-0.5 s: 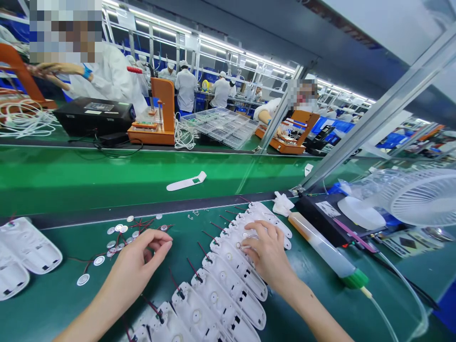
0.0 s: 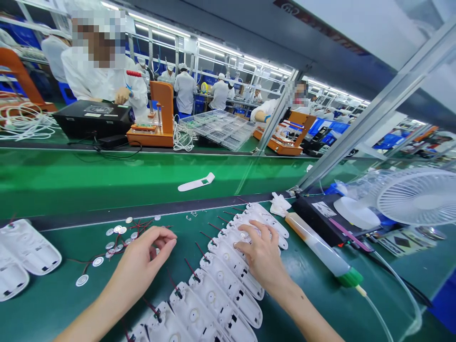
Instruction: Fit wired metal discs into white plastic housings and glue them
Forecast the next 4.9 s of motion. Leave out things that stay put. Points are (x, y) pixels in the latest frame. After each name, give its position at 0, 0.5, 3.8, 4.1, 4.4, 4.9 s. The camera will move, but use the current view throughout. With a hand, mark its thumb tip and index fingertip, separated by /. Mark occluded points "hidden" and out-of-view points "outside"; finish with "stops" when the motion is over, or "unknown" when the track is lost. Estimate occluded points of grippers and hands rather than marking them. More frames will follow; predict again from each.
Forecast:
first batch of white plastic housings: (248, 239) (259, 237) (239, 177) stops
wired metal disc: hidden hidden hidden (163, 229) (167, 232) (157, 248)
left hand: (175, 239)/(174, 240) (229, 238)/(245, 226) (203, 185)/(202, 179) (157, 228)/(159, 229) (161, 226)/(161, 230) (155, 248)/(157, 252)
right hand: (248, 244)/(235, 250) (307, 248)/(297, 242) unknown

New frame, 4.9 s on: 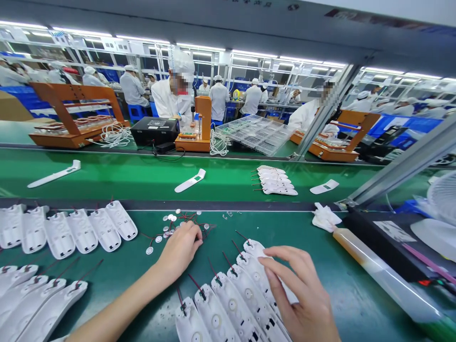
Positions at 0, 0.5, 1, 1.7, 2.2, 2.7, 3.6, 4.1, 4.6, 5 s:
wired metal disc: (199, 237) (220, 275) (282, 266) (265, 260) stops
wired metal disc: hidden hidden hidden (187, 224) (189, 220) (228, 280) (264, 279) (258, 277) stops
wired metal disc: hidden hidden hidden hidden hidden hidden (197, 231) (194, 226) (223, 261) (233, 287)
left hand: (198, 237)/(199, 241) (214, 282)/(221, 281) (157, 245)/(156, 244) (187, 226)/(187, 230) (189, 224)/(194, 217) (232, 275)/(234, 284) (194, 232)/(196, 234) (194, 228)/(199, 220) (220, 255)/(224, 259) (224, 276)/(229, 282)
right hand: (274, 271)/(261, 264) (235, 270)/(224, 279) (294, 271)/(290, 272) (276, 256)/(270, 265) (281, 263)/(264, 263) (242, 287)/(231, 270) (275, 280)/(272, 286) (269, 275)/(264, 282) (257, 281)/(251, 265) (245, 286)/(238, 292)

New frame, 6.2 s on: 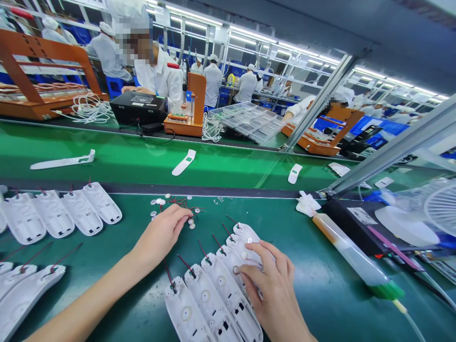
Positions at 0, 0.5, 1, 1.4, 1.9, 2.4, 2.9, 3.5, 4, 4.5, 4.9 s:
wired metal disc: (190, 219) (208, 236) (223, 268) (234, 275) (221, 282) (222, 282) (218, 280) (219, 280) (219, 280) (219, 280) hidden
wired metal disc: hidden hidden hidden hidden hidden (191, 211) (188, 210) (220, 263) (218, 295) (205, 296) (202, 295)
wired metal disc: hidden hidden hidden hidden hidden hidden hidden hidden hidden (189, 220) (199, 229)
left hand: (186, 214)/(192, 216) (208, 232)/(213, 228) (222, 266)/(224, 274) (191, 223)/(192, 223) (191, 217)/(192, 219) (188, 217)/(194, 213) (185, 214)/(190, 212) (213, 263)/(217, 263) (187, 227)/(189, 226) (186, 219)/(190, 222) (199, 226)/(202, 230)
right hand: (249, 268)/(240, 272) (243, 258)/(233, 251) (233, 264)/(228, 269) (248, 271)/(244, 278) (233, 277)/(229, 287) (231, 278)/(226, 284) (229, 284)/(219, 285) (231, 268)/(224, 270) (237, 291)/(232, 300) (220, 296)/(216, 306) (215, 297)/(206, 299)

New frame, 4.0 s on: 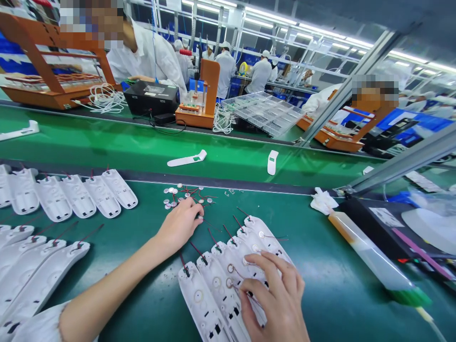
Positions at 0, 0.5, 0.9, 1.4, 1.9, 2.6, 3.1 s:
wired metal disc: (230, 282) (217, 282) (214, 281) (213, 281) (213, 281) hidden hidden
wired metal disc: hidden (201, 209) (211, 218) (229, 265) (198, 297) stops
left hand: (198, 216)/(200, 216) (198, 209)/(201, 211) (211, 216)/(214, 219) (224, 263)/(227, 262) (221, 235)/(220, 238) (216, 229)/(216, 233) (216, 228)/(215, 231)
right hand: (249, 281)/(244, 289) (231, 283)/(228, 292) (228, 284)/(218, 285) (241, 269)/(234, 270) (212, 301)/(204, 308) (205, 301)/(197, 301) (206, 299)/(197, 301)

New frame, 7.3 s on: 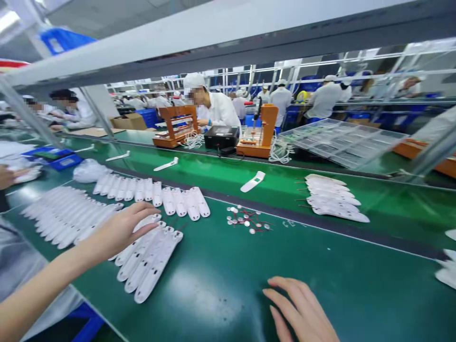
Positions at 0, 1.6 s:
third batch of white plastic housings: (141, 247) (265, 323)
left hand: (156, 223)/(159, 214) (222, 305)/(216, 265)
right hand: (274, 304)/(264, 291) outside

